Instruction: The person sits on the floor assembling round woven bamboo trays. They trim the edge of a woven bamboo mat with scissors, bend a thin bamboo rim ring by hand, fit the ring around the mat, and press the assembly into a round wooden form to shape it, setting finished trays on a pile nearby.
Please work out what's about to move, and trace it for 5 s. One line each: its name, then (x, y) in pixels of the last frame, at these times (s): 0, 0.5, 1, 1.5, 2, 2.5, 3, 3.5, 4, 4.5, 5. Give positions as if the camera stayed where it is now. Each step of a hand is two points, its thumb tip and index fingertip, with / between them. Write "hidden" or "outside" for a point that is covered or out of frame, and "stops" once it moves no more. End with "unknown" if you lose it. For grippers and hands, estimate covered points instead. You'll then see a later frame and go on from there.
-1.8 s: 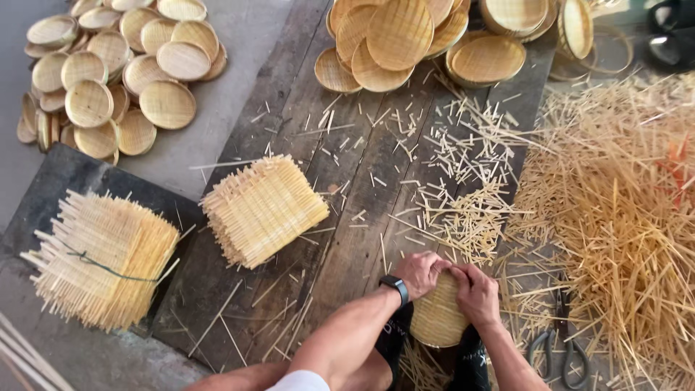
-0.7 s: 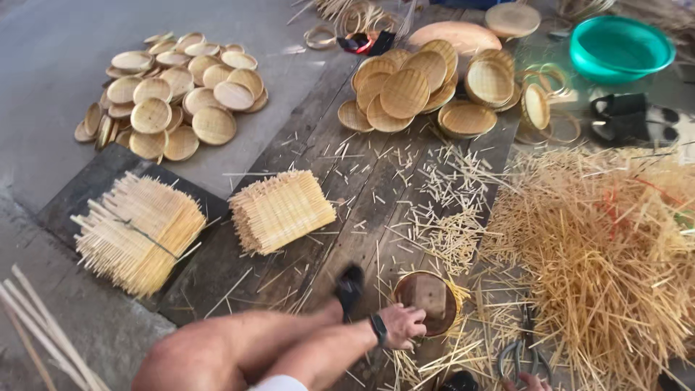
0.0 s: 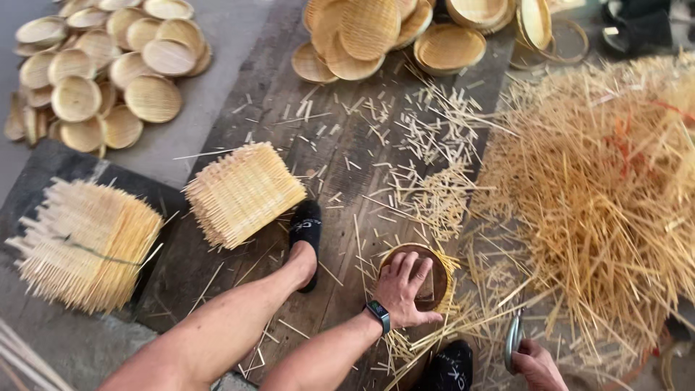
large metal scissors: (514, 337) (539, 360) (458, 318) (464, 312) (466, 302) (469, 301) (469, 303) (461, 297) (466, 301) (473, 307) (474, 303)
left hand: (439, 316)/(427, 259) (438, 316)/(442, 263) (415, 306)/(428, 265) (416, 311)/(433, 269) (397, 303)/(436, 280) (415, 308)/(424, 264) (419, 308)/(412, 257) (411, 309)/(428, 264) (402, 308)/(437, 278) (414, 309)/(425, 270) (424, 306)/(411, 258)
right hand: (501, 345)/(500, 338) (525, 358)/(505, 367) (443, 325)/(449, 343) (458, 332)/(488, 330) (475, 321)/(492, 315) (482, 317)/(493, 316) (474, 317)/(490, 315) (468, 316)/(492, 309) (473, 322)/(487, 310) (484, 322)/(493, 316) (476, 317)/(497, 313)

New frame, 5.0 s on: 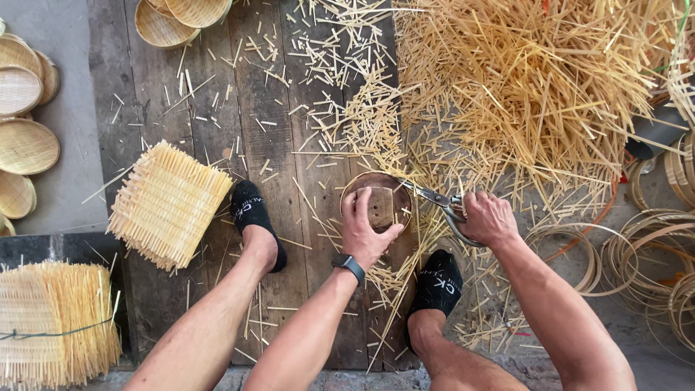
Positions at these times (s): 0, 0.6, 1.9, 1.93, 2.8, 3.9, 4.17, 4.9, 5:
round wooden form with block handle: (378, 205) (379, 205) (398, 228) (398, 226) (387, 208) (397, 220) (421, 226) (396, 217) (384, 209)
large metal scissors: (445, 202) (443, 197) (477, 188) stops
round woven bamboo tray: (378, 205) (379, 205) (396, 226) (396, 225) (387, 212) (379, 208) (346, 207) outside outside
left hand: (397, 228)/(366, 188) (393, 226)/(372, 186) (395, 192)/(385, 189) (394, 191)/(384, 187) (367, 228)/(378, 223) (365, 190)/(375, 191) (323, 164)/(326, 186) (369, 202)/(372, 200) (359, 195)/(355, 188)
right hand: (453, 214)/(472, 201) (451, 208)/(468, 207) (418, 204)/(424, 199) (419, 204)/(424, 200) (416, 228)/(411, 232) (406, 231)/(410, 214) (446, 236)/(431, 215) (425, 204)/(409, 205) (412, 210)/(402, 213)

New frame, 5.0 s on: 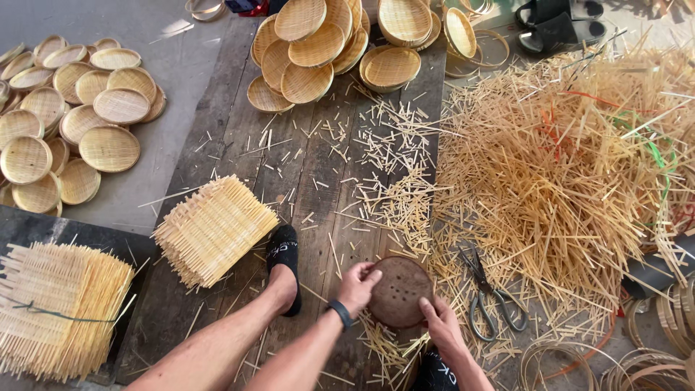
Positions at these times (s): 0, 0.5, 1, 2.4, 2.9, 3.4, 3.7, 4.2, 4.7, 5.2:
woven bamboo mat: (216, 229) (217, 227) (248, 222) (393, 296) (386, 302) stops
thin bamboo rim ring: hidden hidden hidden hidden hidden outside (540, 311) outside outside (401, 295)
left hand: (379, 272)/(376, 265) (247, 256)/(235, 241) (263, 237)/(259, 232) (360, 289)/(356, 281) (354, 294)/(348, 280) (338, 267)/(319, 244) (464, 332)/(468, 301) (440, 322)/(454, 336) (397, 256)/(397, 317) (351, 237)/(369, 250)
right hand: (425, 298)/(414, 300) (458, 306)/(465, 294) (451, 307)/(443, 305) (425, 296)/(430, 294) (474, 320)/(495, 311) outside (534, 347)/(526, 337) (471, 348)/(469, 328) (425, 320)/(409, 306) (488, 269)/(455, 274)

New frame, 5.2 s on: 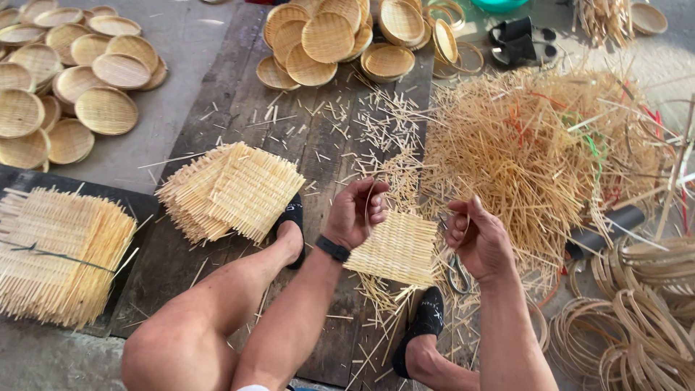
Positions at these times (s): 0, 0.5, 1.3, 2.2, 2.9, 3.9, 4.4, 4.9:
thin bamboo rim ring: (410, 223) (406, 257) (382, 252) (382, 253) (384, 252) (385, 259) (394, 247) hidden
left hand: (372, 178)/(386, 189) (392, 210)/(380, 223) (356, 245)/(351, 237) (356, 245)/(350, 240) (368, 227)/(366, 221) (385, 224)/(379, 232) (391, 241)/(385, 230) (393, 263)/(372, 226)
right hand: (477, 198)/(453, 205) (438, 220)/(437, 240) (414, 252)/(416, 251) (413, 250)/(416, 249) (385, 263)/(399, 236) (394, 228)/(393, 231) (501, 256)/(505, 256) (456, 286)/(471, 270)

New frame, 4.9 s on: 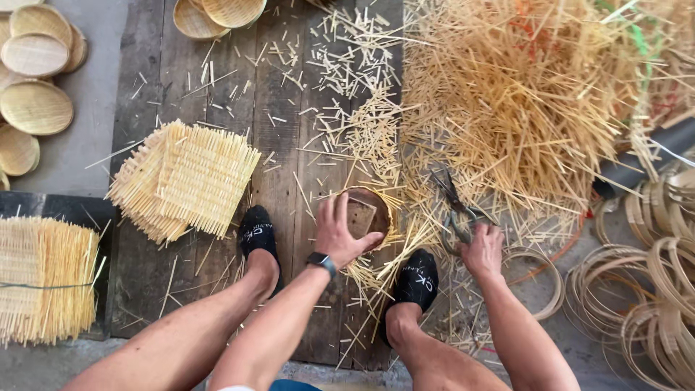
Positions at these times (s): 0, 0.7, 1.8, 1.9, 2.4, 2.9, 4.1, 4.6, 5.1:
large metal scissors: (459, 210) (428, 232) (425, 223) (424, 223) (410, 214) (410, 214) (414, 214) (410, 212) (407, 212)
left hand: (374, 235)/(341, 197) (385, 240)/(346, 198) (378, 243)/(354, 194) (380, 238)/(350, 194) (368, 247)/(373, 203) (348, 247)/(383, 215) (370, 241)/(354, 196) (376, 241)/(365, 197) (368, 241)/(364, 198)
right hand: (458, 242)/(476, 221) (427, 248)/(449, 238) (440, 232)/(451, 225) (433, 235)/(452, 223) (428, 233)/(444, 218) (426, 229)/(440, 217) (426, 230)/(443, 219) (416, 231)/(438, 217) (422, 230)/(436, 214)

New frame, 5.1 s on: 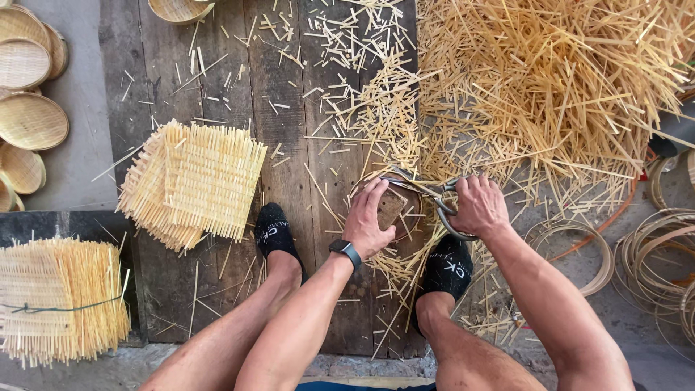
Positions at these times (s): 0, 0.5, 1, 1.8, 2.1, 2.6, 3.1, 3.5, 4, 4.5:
round wooden form with block handle: (386, 205) (390, 213) (389, 219) (395, 220) (394, 218) (391, 209) (412, 203) (449, 200) (401, 208) (388, 196)
large metal scissors: (434, 192) (441, 197) (497, 179) stops
woven bamboo mat: (386, 205) (390, 213) (390, 219) (396, 220) (395, 218) (391, 211) (397, 197) (309, 77) outside hidden
woven bamboo mat: (214, 180) (214, 180) (214, 180) (214, 180) (214, 180) (214, 180) (214, 180) (214, 180) (214, 180) (207, 164)
left hand: (393, 227)/(384, 181) (378, 239)/(408, 200) (386, 184)/(376, 181) (366, 211)/(361, 207) (365, 207)/(359, 205) (376, 225)/(380, 223) (381, 189)/(384, 182) (280, 99)/(290, 100) (378, 193)/(384, 193) (250, 187)/(210, 162)
right hand: (450, 207)/(465, 188) (452, 208)/(471, 200) (458, 211)/(467, 197) (426, 221)/(424, 221) (425, 219)/(424, 219) (419, 226)/(415, 232) (419, 220)/(420, 213) (470, 211)/(450, 216) (442, 208)/(419, 194) (419, 215)/(414, 222)

